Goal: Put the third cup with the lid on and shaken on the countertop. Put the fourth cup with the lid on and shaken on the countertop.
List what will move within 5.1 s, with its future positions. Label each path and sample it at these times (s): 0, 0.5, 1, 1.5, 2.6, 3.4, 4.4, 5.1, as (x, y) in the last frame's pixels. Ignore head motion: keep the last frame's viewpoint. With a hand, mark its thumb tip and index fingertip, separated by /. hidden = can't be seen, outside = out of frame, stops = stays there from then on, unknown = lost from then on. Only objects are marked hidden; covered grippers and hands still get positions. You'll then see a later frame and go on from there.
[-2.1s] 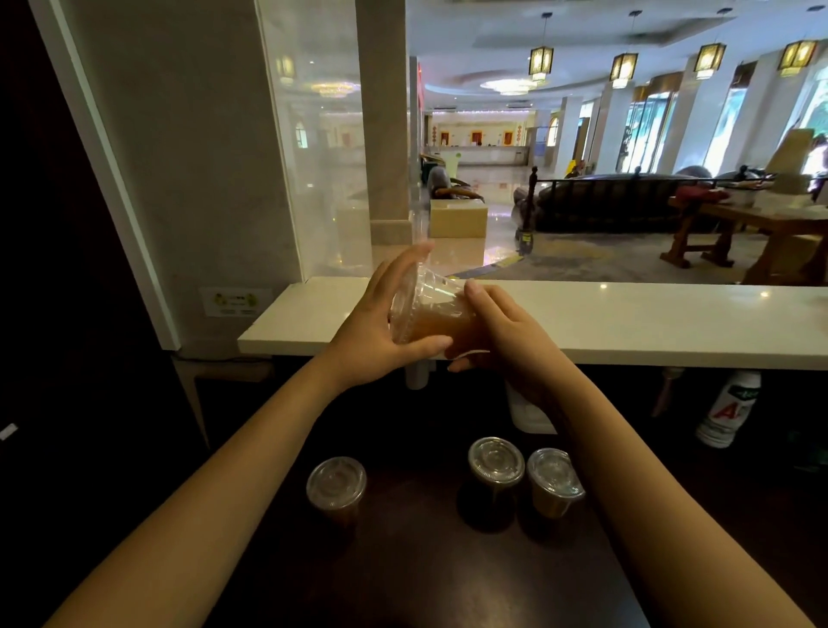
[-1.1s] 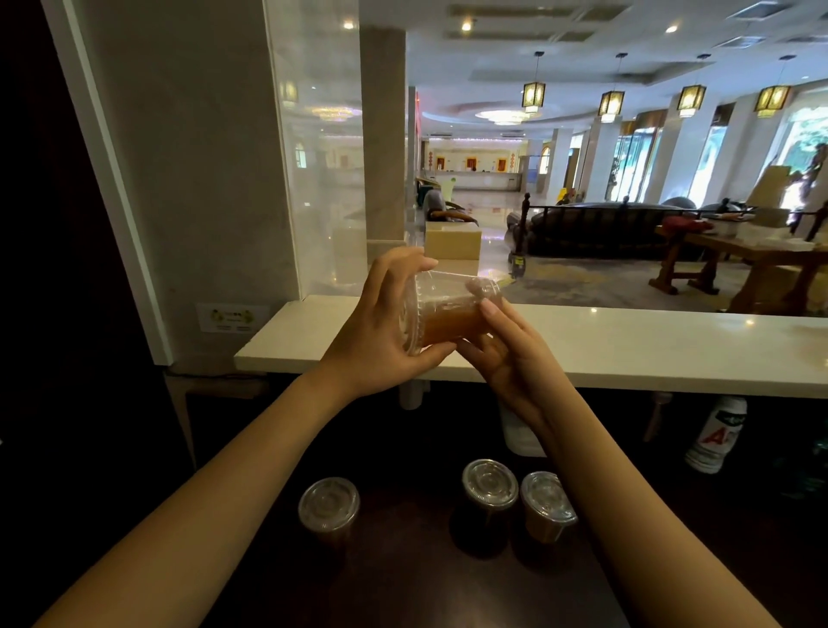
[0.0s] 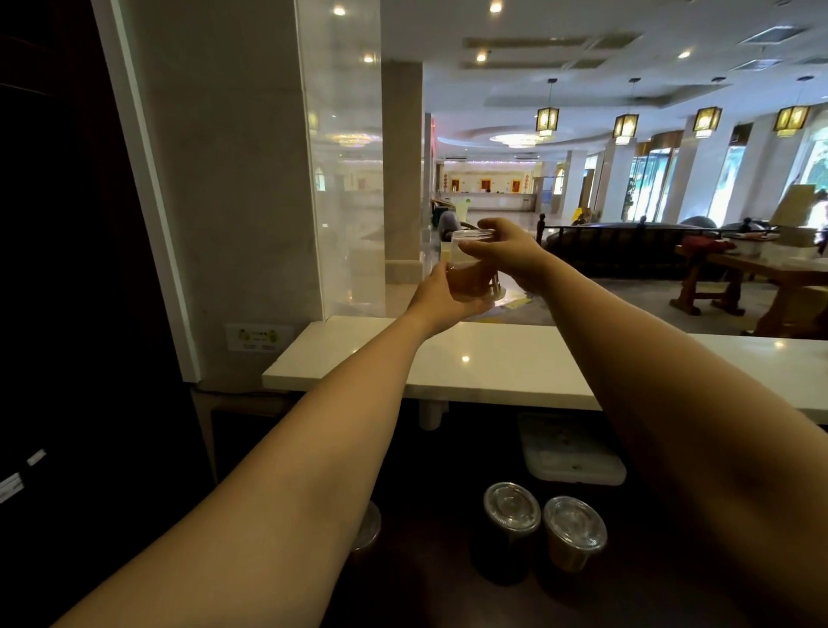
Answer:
lidded cup of reddish-brown drink: (472, 265) (471, 242) (480, 226) (439, 314) (426, 498) (438, 511) stops
lidded cup of reddish-brown drink: (366, 531) (366, 531) (366, 531) (366, 531) (348, 516) (325, 527) (296, 603) (296, 588)
left hand: (498, 298)/(464, 264) (462, 219)/(469, 237) (488, 229)/(478, 219) (456, 322)/(434, 276) (364, 546)/(363, 490) (345, 565)/(339, 480) (293, 578)/(303, 553) (287, 516)/(292, 506)
right hand: (457, 246)/(477, 224) (489, 210)/(481, 221) (480, 255)/(468, 247) (433, 293)/(430, 261) (426, 522)/(424, 457) (343, 516)/(343, 505) (321, 576)/(316, 556) (308, 609)/(345, 578)

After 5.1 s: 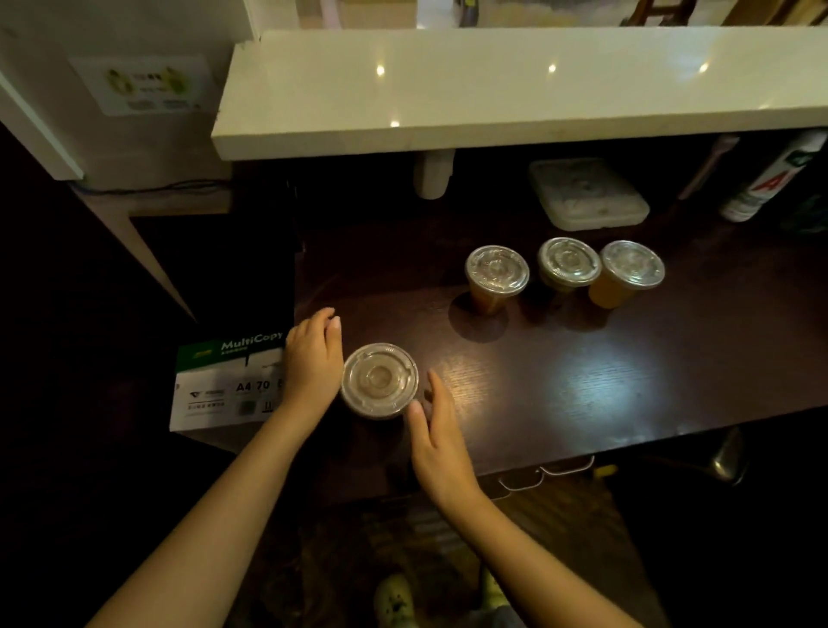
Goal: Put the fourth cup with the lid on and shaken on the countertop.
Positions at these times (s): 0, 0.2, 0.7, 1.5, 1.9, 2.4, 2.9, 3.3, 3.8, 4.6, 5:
lidded cup of reddish-brown drink: (380, 383) (374, 382) (375, 378) (384, 382) (383, 377) (380, 380) (378, 371) (377, 329) (378, 20) outside outside
left hand: (332, 319)/(327, 307) (369, 363)/(354, 333) (357, 340)/(345, 312) (404, 350)/(376, 316) (400, 345)/(356, 312) (393, 348)/(365, 313) (403, 353)/(368, 317) (402, 289)/(372, 257) outside outside outside
right hand: (408, 398)/(427, 362) (386, 357)/(380, 330) (387, 361)/(388, 331) (367, 419)/(370, 362) (362, 407)/(372, 349) (360, 414)/(372, 360) (361, 414)/(369, 367) (356, 373)/(372, 312) (382, 131)/outside outside outside

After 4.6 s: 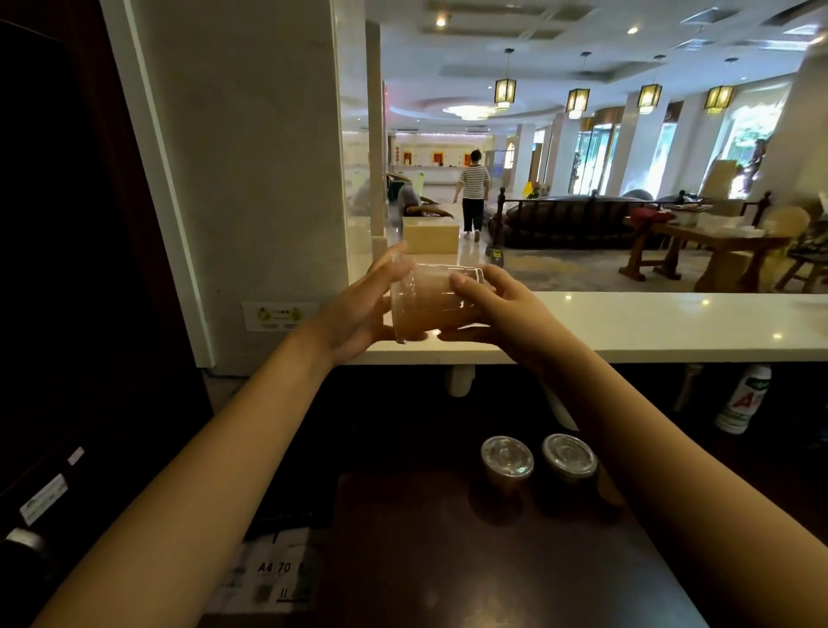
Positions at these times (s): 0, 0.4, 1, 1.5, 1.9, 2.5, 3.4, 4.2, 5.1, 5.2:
lidded cup of reddish-brown drink: (433, 300) (442, 277) (427, 291) (423, 284) (445, 296) (461, 263) (448, 232) (439, 261) (435, 405) (436, 404)
left hand: (422, 260)/(428, 256) (437, 302)/(419, 222) (423, 291)/(417, 254) (433, 304)/(412, 237) (448, 316)/(429, 273) (469, 285)/(457, 260) (427, 228)/(444, 236) (464, 234)/(447, 243) (454, 407)/(434, 365) (456, 404)/(436, 365)
right hand: (451, 279)/(446, 278) (473, 246)/(436, 280) (448, 271)/(441, 259) (443, 285)/(446, 247) (451, 279)/(455, 246) (451, 248)/(458, 223) (456, 190)/(453, 200) (440, 290)/(437, 251) (511, 496)/(487, 430) (513, 491)/(487, 430)

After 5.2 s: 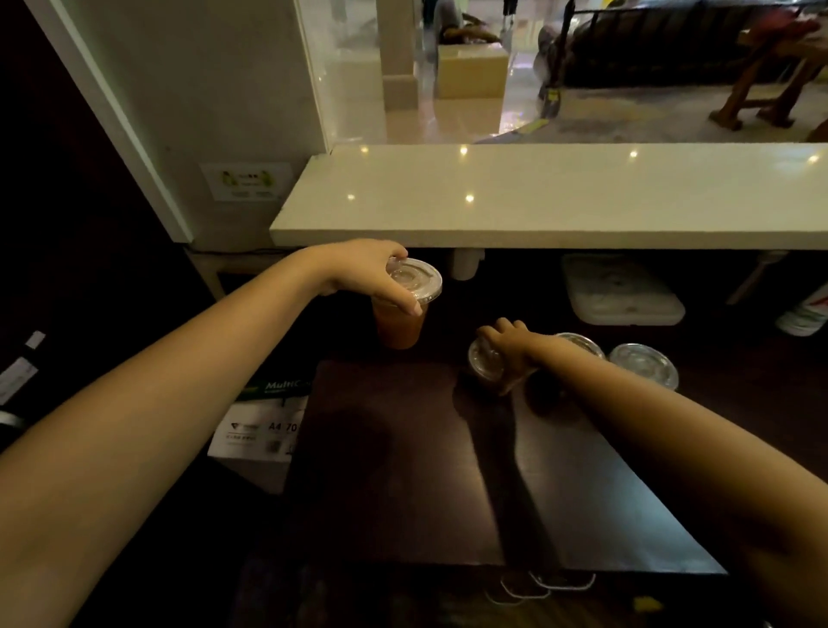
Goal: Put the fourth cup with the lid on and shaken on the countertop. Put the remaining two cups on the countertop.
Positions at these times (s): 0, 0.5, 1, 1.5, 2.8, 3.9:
lidded cup of reddish-brown drink: (489, 364) (491, 264) (456, 166) stops
lidded cup of reddish-brown drink: (404, 302) (387, 234) (368, 172) (364, 160) stops
lidded cup of dark drink: (576, 354) (576, 354) (576, 354) (576, 354) (584, 365) (534, 154)
lidded cup of orange drink: (642, 370) (642, 370) (642, 370) (642, 370) (627, 376) (601, 156)
left hand: (422, 305)/(410, 251) (405, 219)/(394, 176) (388, 163)/(369, 131) (411, 82)/(405, 82) (596, 390)/(572, 332) (562, 150)/(536, 130)
right hand: (498, 394)/(480, 325) (503, 256)/(448, 224) (457, 165)/(437, 127) (473, 118)/(470, 112) (644, 407)/(629, 342) (609, 145)/(589, 116)

